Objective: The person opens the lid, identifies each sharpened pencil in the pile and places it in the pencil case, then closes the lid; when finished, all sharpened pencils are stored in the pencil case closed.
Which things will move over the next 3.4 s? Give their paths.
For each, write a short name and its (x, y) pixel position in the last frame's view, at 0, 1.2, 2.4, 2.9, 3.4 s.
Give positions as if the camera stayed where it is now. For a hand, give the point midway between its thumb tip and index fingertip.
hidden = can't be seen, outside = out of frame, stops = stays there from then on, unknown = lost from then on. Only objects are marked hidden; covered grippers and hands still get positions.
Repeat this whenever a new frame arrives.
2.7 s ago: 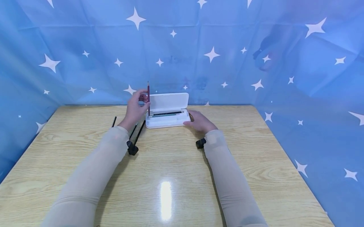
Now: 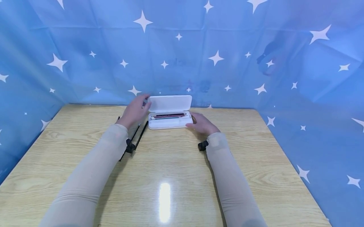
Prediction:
white pencil case with hinged lid: (170, 112) (170, 116) (170, 119) stops
left hand: (155, 99) (156, 105) (157, 114) (156, 119) (157, 123)
right hand: (189, 118) (196, 105) (193, 114) (192, 118) (191, 121)

